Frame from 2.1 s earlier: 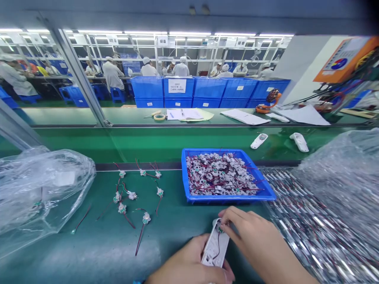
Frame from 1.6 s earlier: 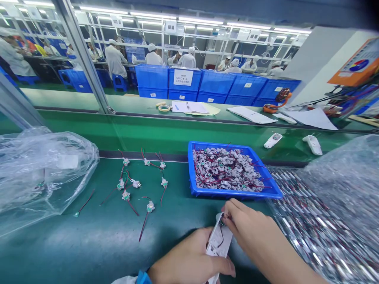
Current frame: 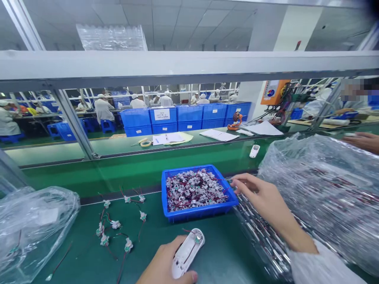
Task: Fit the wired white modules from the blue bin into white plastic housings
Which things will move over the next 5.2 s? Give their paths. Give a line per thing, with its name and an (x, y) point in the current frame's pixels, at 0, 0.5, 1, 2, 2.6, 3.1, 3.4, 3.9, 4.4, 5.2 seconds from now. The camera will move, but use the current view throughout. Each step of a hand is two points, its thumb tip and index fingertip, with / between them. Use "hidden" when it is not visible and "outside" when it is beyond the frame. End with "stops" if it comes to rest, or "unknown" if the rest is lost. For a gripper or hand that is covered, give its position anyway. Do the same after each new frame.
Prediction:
white plastic housing: (187, 253) (177, 172) (168, 152) (188, 155) stops
wired white module: hidden hidden hidden hidden (194, 189) (180, 236) (182, 234) (182, 228) (187, 234) (188, 235)
small circuit board with wires: hidden hidden hidden (251, 171) (241, 180) (193, 223) (188, 224) (187, 227) hidden hidden
left hand: (196, 276)/(191, 236) (158, 191)/(155, 185) (164, 158)/(161, 157) (185, 175)/(183, 172) (196, 186)/(196, 188) (190, 240)/(184, 236) (190, 240)/(182, 227) (182, 226)/(183, 222) (187, 230)/(188, 230) (185, 238)/(190, 239)
right hand: (233, 181)/(230, 183) (243, 183)/(240, 186) (241, 196)/(240, 199) (255, 170)/(254, 176) (241, 176)/(240, 183) (188, 212)/(197, 235) (188, 219)/(191, 241) (190, 226)/(187, 245) (188, 237)/(180, 240) (188, 239)/(180, 242)

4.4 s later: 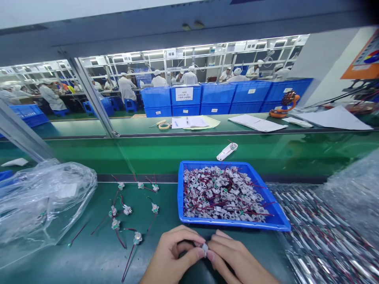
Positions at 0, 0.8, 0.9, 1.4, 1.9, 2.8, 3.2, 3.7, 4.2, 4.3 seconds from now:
wired white module: (204, 250) (205, 252) (206, 253) (202, 262) (204, 262) (203, 262) (201, 260) (199, 258) stops
wired white module: (155, 188) (155, 188) (155, 188) (155, 188) (155, 188) (155, 188) (159, 196) (168, 201) stops
left hand: (206, 250)/(206, 247) (203, 261)/(210, 267) (206, 266)/(212, 268) (162, 233)/(170, 230) (142, 182)/(144, 180) (162, 186)/(156, 184) (165, 180)/(160, 181) (151, 179)/(149, 176) (151, 185)/(149, 181) (152, 184)/(150, 181)
right hand: (205, 254)/(194, 250) (204, 252)/(193, 251) (204, 255)/(194, 255) (205, 260)/(198, 267) (208, 263)/(200, 265) (205, 264)/(199, 262) (204, 259)/(200, 262) (201, 257)/(197, 261) (204, 250)/(200, 258) (204, 250)/(199, 258)

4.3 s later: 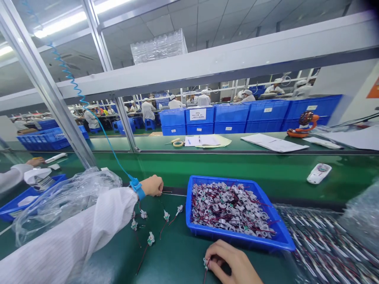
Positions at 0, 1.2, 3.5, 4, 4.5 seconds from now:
white plastic housing: (89, 167) (89, 167) (144, 165) (167, 225) (211, 249)
wired white module: (206, 263) (206, 261) hidden hidden (225, 250)
left hand: (166, 194)/(165, 191) (179, 226)/(177, 218) (148, 166)/(147, 163) (170, 239)/(174, 228) (208, 277)/(212, 233)

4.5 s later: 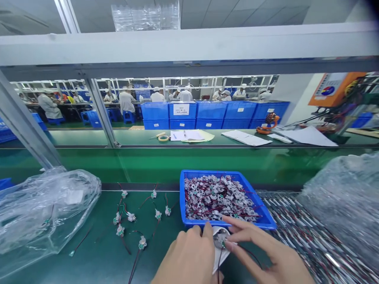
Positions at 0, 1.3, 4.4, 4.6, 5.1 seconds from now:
white plastic housing: (219, 248) (214, 249) (229, 149) stops
wired white module: (224, 243) (208, 242) hidden hidden hidden
wired white module: hidden hidden hidden (210, 173) (232, 169)
small circuit board with wires: hidden hidden (325, 194) (276, 170) (239, 173)
left hand: (213, 276)/(210, 228) (197, 269)/(203, 257) (206, 179)/(209, 172) (214, 173)/(215, 167) (233, 166)/(231, 161)
right hand: (228, 238)/(224, 244) (218, 240)/(213, 246) (332, 189)/(306, 201) (285, 167)/(275, 189) (239, 171)/(239, 190)

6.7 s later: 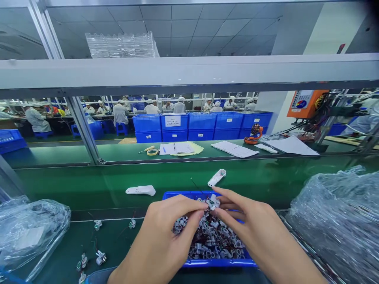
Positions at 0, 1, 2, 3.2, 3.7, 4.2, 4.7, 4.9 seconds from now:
white plastic housing: (141, 190) (141, 190) (141, 190) (141, 190) (141, 190) (141, 190) (238, 180) (227, 160)
wired white module: (213, 203) (205, 200) (199, 208) (230, 187) (249, 173) (289, 171) (292, 176) (281, 174)
left hand: (203, 212)/(216, 211) (195, 200)/(202, 203) (197, 209)/(197, 179) (229, 189)/(243, 175) (253, 180)/(250, 163) (237, 171)/(235, 166) (225, 181)/(223, 177) (221, 175)/(218, 166)
right hand: (216, 205)/(207, 190) (212, 200)/(201, 185) (205, 209)/(193, 198) (251, 194)/(233, 192) (265, 180)/(255, 177) (300, 171)/(291, 170) (301, 172)/(293, 176) (296, 170)/(287, 176)

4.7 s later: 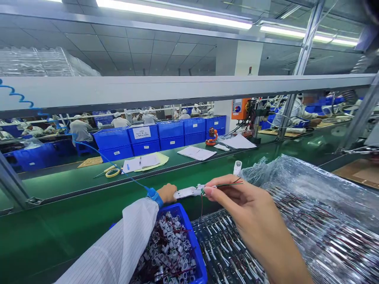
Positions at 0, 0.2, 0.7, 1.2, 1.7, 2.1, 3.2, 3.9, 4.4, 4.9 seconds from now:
white plastic housing: (187, 192) (170, 176) outside outside outside outside outside (156, 267) (187, 210) (197, 192)
wired white module: (202, 189) (196, 189) (117, 260) (122, 252) (131, 245) (138, 253) hidden hidden hidden hidden
left hand: (183, 193)/(181, 189) (171, 191)/(170, 180) outside/(134, 246) outside/(121, 232) outside/(127, 243) outside/(132, 253) outside/(144, 251) outside/(147, 249) outside/(79, 240) outside
right hand: (206, 185)/(204, 189) (203, 183)/(203, 189) (118, 248)/(124, 253) (126, 241)/(128, 249) (136, 237)/(137, 246) (145, 248)/(144, 260) (150, 271)/(144, 212) (163, 229)/(183, 192) unknown

